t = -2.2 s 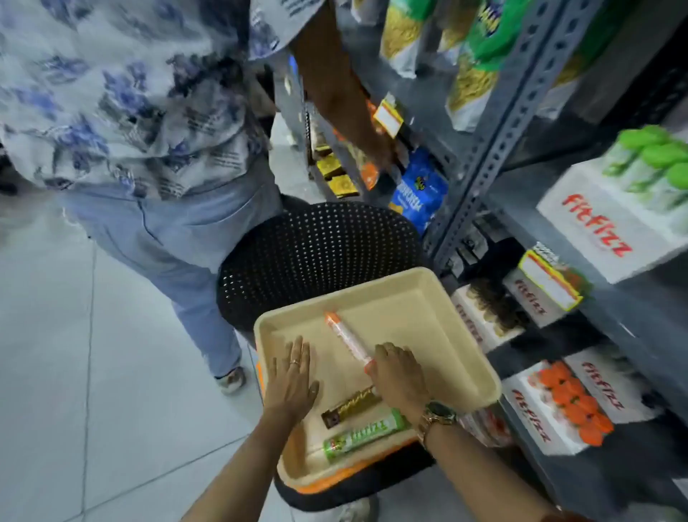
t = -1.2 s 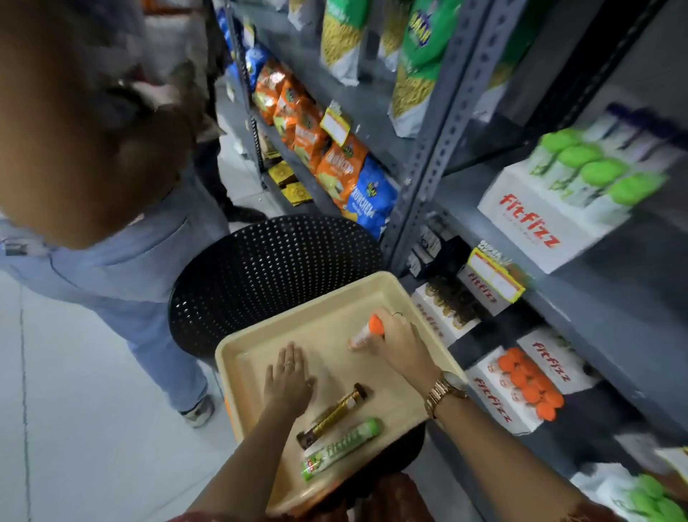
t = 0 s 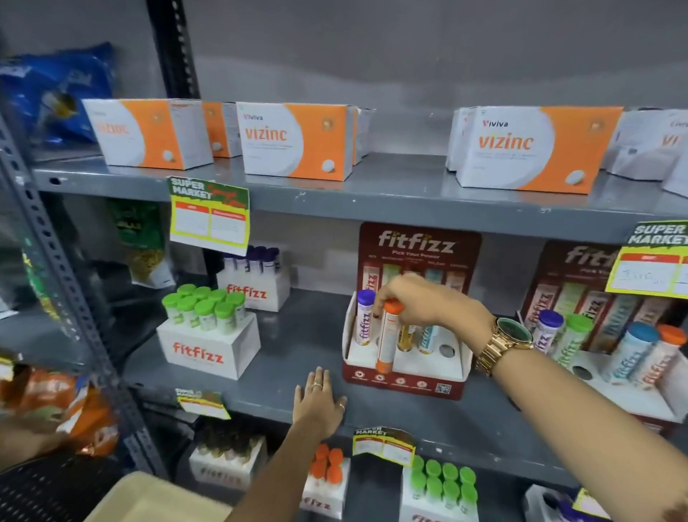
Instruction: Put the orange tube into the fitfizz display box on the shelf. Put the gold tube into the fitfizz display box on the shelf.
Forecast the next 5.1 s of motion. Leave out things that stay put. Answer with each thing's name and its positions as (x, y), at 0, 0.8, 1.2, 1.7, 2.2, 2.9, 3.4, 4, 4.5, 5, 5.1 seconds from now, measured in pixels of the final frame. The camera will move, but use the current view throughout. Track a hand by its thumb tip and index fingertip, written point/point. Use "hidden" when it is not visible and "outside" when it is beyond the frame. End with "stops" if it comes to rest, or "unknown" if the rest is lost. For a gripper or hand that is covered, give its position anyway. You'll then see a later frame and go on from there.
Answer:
orange fitfizz tube: (388, 337) (387, 319) (401, 319) (391, 316) (401, 314) (445, 319) (458, 324) (453, 329) stops
left hand: (341, 391)/(323, 365) (344, 390)/(326, 365) (345, 391)/(328, 365) (346, 391)/(328, 365) (347, 391)/(328, 366) (356, 396)/(335, 371) (357, 396)/(335, 372) (357, 397)/(335, 371) (249, 456)/(240, 421) outside outside
right hand: (403, 318)/(373, 315) (390, 306)/(388, 299) (393, 313)/(387, 285) (400, 310)/(385, 296) (404, 306)/(390, 283) (450, 296)/(443, 281) (473, 303)/(463, 287) (457, 323)/(450, 304) (333, 323)/(322, 315) outside outside

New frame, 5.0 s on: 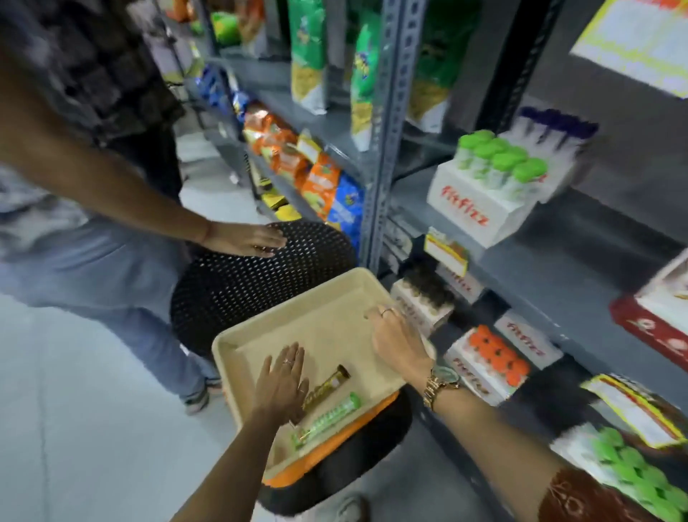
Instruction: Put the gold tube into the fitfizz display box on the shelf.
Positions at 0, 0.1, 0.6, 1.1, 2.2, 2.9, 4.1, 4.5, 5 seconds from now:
gold fitfizz tube: (321, 392) (321, 392) (321, 392) (324, 374) outside outside outside outside outside
left hand: (307, 371)/(299, 340) (294, 383)/(285, 351) (282, 390)/(275, 364) (289, 381)/(281, 352) (637, 348)/(654, 306) outside outside stops
right hand: (381, 326)/(369, 314) (361, 341)/(347, 329) (336, 378)/(333, 373) (347, 367)/(343, 356) outside outside outside outside outside

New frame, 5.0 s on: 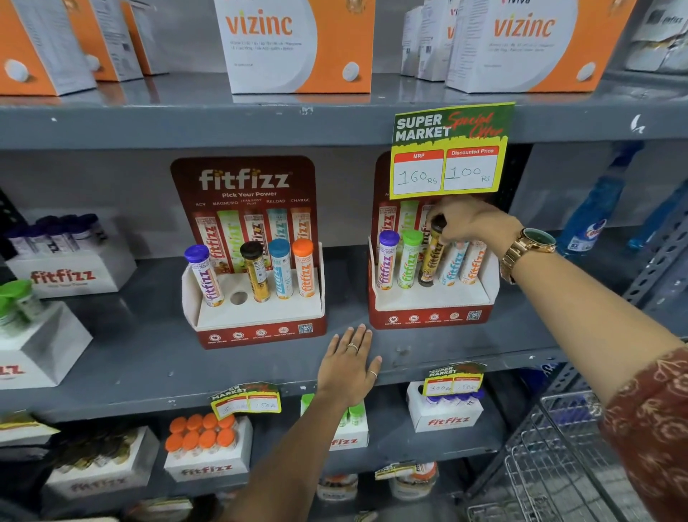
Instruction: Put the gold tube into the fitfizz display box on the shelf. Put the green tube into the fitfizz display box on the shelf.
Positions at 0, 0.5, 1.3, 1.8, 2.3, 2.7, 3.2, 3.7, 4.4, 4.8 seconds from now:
gold fitfizz tube: (433, 251) (430, 255) (422, 263) stops
green fitfizz tube: outside outside outside outside outside outside outside outside (100, 405) (186, 342)
left hand: (379, 352)/(367, 324) (378, 353)/(366, 325) (328, 359)/(320, 335) outside outside outside outside outside (103, 448)/(81, 415) (194, 371)/(174, 345)
right hand: (443, 236)/(429, 216) (443, 247)/(424, 231) (370, 228)/(357, 222) (129, 378)/(114, 375) outside outside outside outside (118, 369)/(148, 348) (193, 310)/(228, 287)

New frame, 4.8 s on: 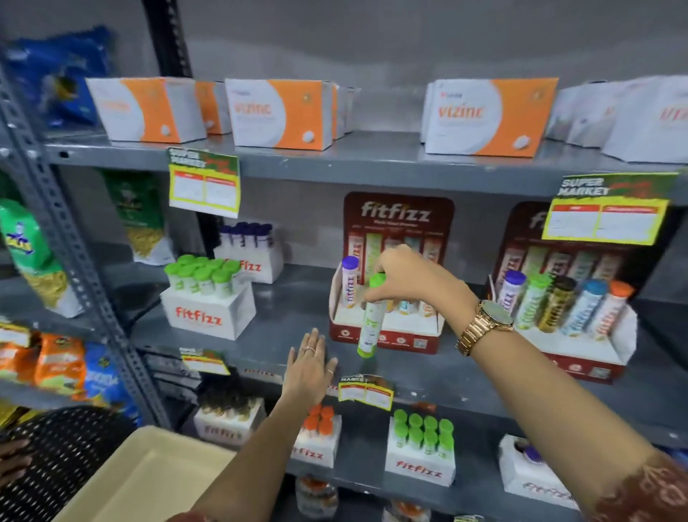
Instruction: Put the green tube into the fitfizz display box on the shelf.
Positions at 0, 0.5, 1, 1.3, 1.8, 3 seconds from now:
green fitfizz tube: (372, 316) (383, 304) (380, 296) (377, 298) (372, 278) (366, 282)
right hand: (363, 300)/(396, 287) (367, 282)/(396, 276) (376, 288)/(375, 275) (376, 288)/(376, 273) (367, 273)/(375, 252) (392, 246)/(378, 242)

